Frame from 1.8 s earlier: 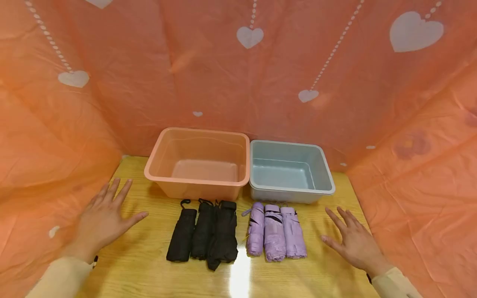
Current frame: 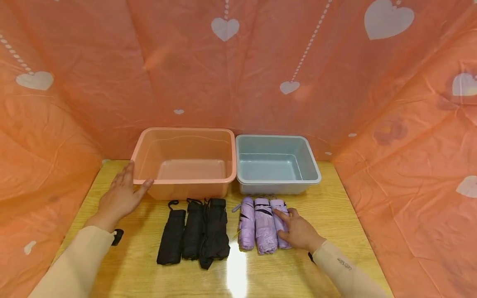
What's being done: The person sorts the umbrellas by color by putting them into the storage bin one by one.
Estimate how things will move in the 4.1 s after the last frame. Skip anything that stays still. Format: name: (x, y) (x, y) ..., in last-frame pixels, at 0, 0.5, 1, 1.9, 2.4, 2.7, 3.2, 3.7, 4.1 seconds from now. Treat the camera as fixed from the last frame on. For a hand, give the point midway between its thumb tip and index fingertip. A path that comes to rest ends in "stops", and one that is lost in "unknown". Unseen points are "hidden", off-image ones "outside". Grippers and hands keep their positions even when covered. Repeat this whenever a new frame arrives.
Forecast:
plain lilac folded umbrella: (282, 224) (282, 224) (282, 225) (301, 225) (305, 200) (297, 173) (275, 156) (261, 156) (258, 158)
right hand: (273, 221) (273, 222) (273, 225) (294, 223) (298, 198) (291, 171) (271, 151) (255, 152) (252, 155)

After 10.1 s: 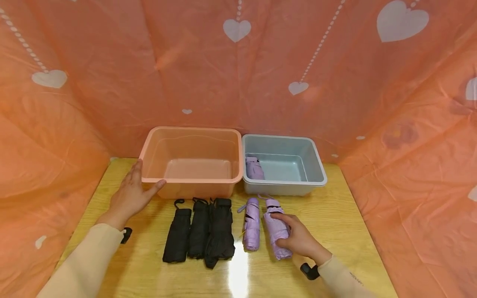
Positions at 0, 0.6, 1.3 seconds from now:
thick lilac umbrella with black trim: (277, 229) (292, 214) (284, 157)
right hand: (271, 230) (287, 213) (279, 154)

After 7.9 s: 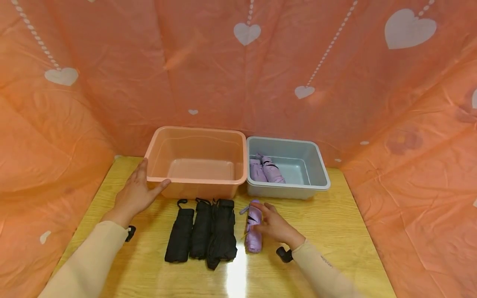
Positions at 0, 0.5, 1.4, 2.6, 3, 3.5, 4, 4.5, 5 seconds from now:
lilac striped umbrella with yellow tag: (254, 227) (254, 227) (262, 230) (294, 163) (294, 149) (293, 153) (291, 157) (289, 163) (289, 165)
right hand: (249, 215) (245, 222) (254, 226) (291, 154) (288, 144) (285, 150) (282, 153) (280, 160) (280, 162)

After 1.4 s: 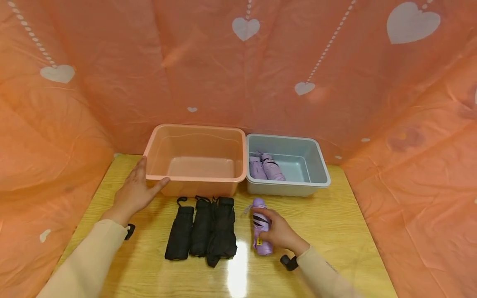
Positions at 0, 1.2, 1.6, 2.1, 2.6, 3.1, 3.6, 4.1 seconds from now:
lilac striped umbrella with yellow tag: (262, 228) (294, 161) (294, 147) (293, 151) (291, 154) (289, 161) (289, 162) (288, 165)
right hand: (254, 223) (291, 151) (288, 141) (285, 147) (282, 151) (280, 158) (280, 159) (278, 163)

